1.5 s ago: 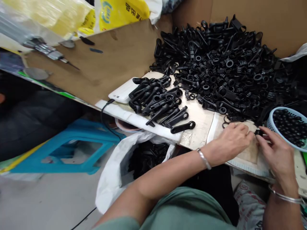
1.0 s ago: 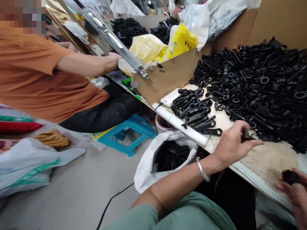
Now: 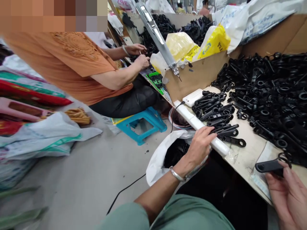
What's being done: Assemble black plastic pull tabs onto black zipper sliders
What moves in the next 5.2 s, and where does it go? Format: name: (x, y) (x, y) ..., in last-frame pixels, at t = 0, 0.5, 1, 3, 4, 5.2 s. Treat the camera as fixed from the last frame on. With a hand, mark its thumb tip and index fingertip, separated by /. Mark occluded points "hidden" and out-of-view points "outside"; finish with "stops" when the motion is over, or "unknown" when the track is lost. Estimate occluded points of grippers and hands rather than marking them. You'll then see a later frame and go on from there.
black plastic pull tab: (271, 167) (280, 173) (285, 172) (284, 187) hidden hidden
left hand: (211, 138)/(220, 136) (213, 106)/(223, 105) (289, 186)/(297, 165) (296, 199)/(298, 181) (239, 140)/(243, 134) (238, 134)/(241, 124)
right hand: (283, 168)/(280, 163) (293, 174)/(290, 169) (295, 177)/(292, 170) (292, 191)/(285, 178) (240, 117)/(237, 116) (257, 150)/(252, 148)

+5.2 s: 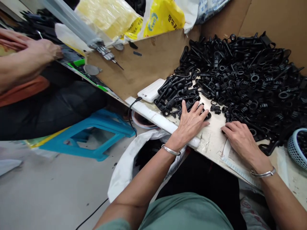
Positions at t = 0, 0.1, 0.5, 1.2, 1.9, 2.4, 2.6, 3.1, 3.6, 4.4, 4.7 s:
black plastic pull tab: hidden hidden hidden (234, 134) (230, 150) (239, 159) (234, 157) (233, 153) (238, 155) (233, 166) (206, 131)
black ribbed zipper slider: (224, 131) (226, 134) (255, 162) (260, 170) (255, 146) (267, 161) (267, 161) (249, 157) (243, 154) hidden hidden
left hand: (207, 122)/(209, 112) (207, 123)/(209, 113) (233, 133)/(233, 133) (240, 121)/(242, 125) (246, 145)/(245, 135) (260, 159)/(243, 151) (246, 143)/(239, 142) (250, 164)/(242, 147) (238, 164)/(245, 145) (239, 168)/(248, 168) (206, 130)/(210, 124)
right hand: (225, 134)/(221, 133) (229, 136)/(224, 133) (256, 165)/(255, 158) (261, 176)/(256, 165) (256, 153)/(261, 142) (265, 166)/(269, 153) (262, 167)/(270, 156) (248, 164)/(252, 153) (243, 161)/(243, 149) (235, 166)/(233, 180) (237, 137)/(236, 130)

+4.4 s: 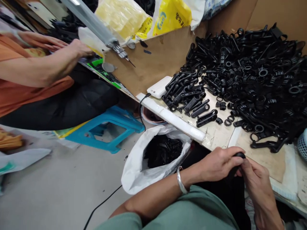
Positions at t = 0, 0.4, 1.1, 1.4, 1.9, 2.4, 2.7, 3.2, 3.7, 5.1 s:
black plastic pull tab: (237, 160) (211, 125) (195, 115) (190, 111) (190, 111) (190, 111) (190, 111) (190, 111) (190, 111) hidden
black plastic pull tab: hidden hidden (283, 130) (237, 138) (226, 142) (228, 141) (229, 141) (234, 143) (234, 149) (187, 113)
black ribbed zipper slider: hidden hidden (248, 140) (248, 140) (245, 144) (240, 150) (249, 144) (239, 140) (239, 146) hidden
left hand: (243, 160)/(253, 161) (211, 123)/(215, 118) (208, 104)/(209, 104) (248, 142)/(245, 146) (236, 143)/(233, 135) (238, 145)/(236, 134) (239, 149)/(237, 132) (237, 153)/(244, 136) (247, 157)/(251, 145) (235, 130)/(236, 129)
right hand: (240, 159)/(237, 174) (243, 131)/(241, 125) (295, 128)/(294, 126) (238, 162)/(232, 159) (247, 144)/(240, 140) (240, 153)/(234, 145) (245, 150)/(245, 140) (238, 145)/(237, 133) (240, 151)/(238, 139) unknown

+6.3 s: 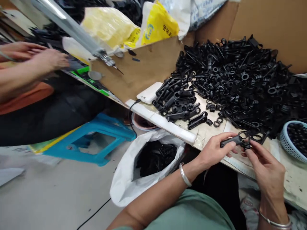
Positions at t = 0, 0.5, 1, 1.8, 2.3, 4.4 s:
black plastic pull tab: (232, 140) (237, 146) (238, 145) (227, 153) hidden hidden
black ribbed zipper slider: (247, 144) (258, 145) (245, 141) hidden hidden hidden
black ribbed zipper slider: (209, 122) (209, 122) (209, 122) (209, 122) (209, 121) (251, 154)
left hand: (241, 146)/(239, 138) (248, 153)/(246, 144) (246, 159)/(252, 139) (230, 156)/(233, 147) (187, 113)/(189, 106) (173, 97)/(176, 96)
right hand: (246, 149)/(249, 141) (254, 151)/(258, 142) (245, 146)/(246, 138) (229, 155)/(222, 158) (213, 125)/(210, 125) (249, 158)/(252, 150)

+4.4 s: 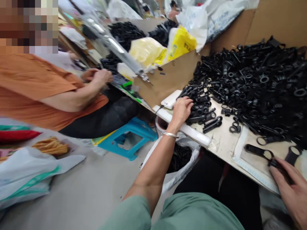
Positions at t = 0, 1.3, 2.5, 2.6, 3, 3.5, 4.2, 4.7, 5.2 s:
black plastic pull tab: (258, 151) (262, 152) (254, 155) (257, 155) (256, 157) (256, 155) (257, 157) (254, 157) (253, 160)
black ribbed zipper slider: (272, 163) (271, 157) (260, 155) (263, 155) (262, 156) (262, 155) (264, 157) (259, 155) hidden
left hand: (190, 102)/(192, 101) (262, 158)/(270, 152) (260, 164)/(265, 151) (258, 164)/(265, 152) (259, 168)/(266, 153) (259, 166)/(264, 151) (259, 165)/(264, 152) (259, 169)/(264, 153) (257, 165)/(263, 158)
right hand: (270, 168)/(274, 159) (269, 161)/(274, 151) (259, 156)/(262, 150) (259, 157)/(262, 152) (260, 159)/(263, 154) (259, 158)/(263, 152) (261, 161)/(267, 155) (259, 161)/(260, 152) (259, 164)/(253, 158)

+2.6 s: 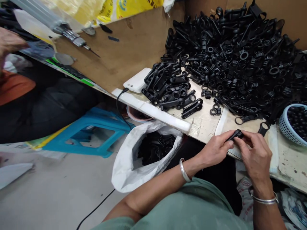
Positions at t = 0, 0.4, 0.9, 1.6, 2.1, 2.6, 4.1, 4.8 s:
black plastic pull tab: (234, 135) (233, 137) (233, 136) (234, 137) (232, 137) (231, 141) (169, 96) (169, 96)
black plastic pull tab: (262, 130) (262, 130) (262, 130) (262, 130) (262, 130) (262, 130) (209, 127) (212, 133)
black ribbed zipper slider: hidden hidden hidden hidden hidden hidden (217, 109) (238, 132)
left hand: (235, 143)/(241, 131) (236, 147)/(242, 132) (236, 145)/(240, 131) (236, 144)/(240, 132) (235, 148)/(241, 132) (234, 145)/(240, 137) (210, 117)/(212, 114) (221, 132)/(222, 124)
right hand: (236, 137)/(239, 131) (236, 139)/(240, 134) (236, 138)/(240, 131) (238, 140)/(243, 134) (236, 140)/(237, 132) (236, 143)/(231, 138) (220, 114)/(216, 105) (236, 135)/(235, 127)

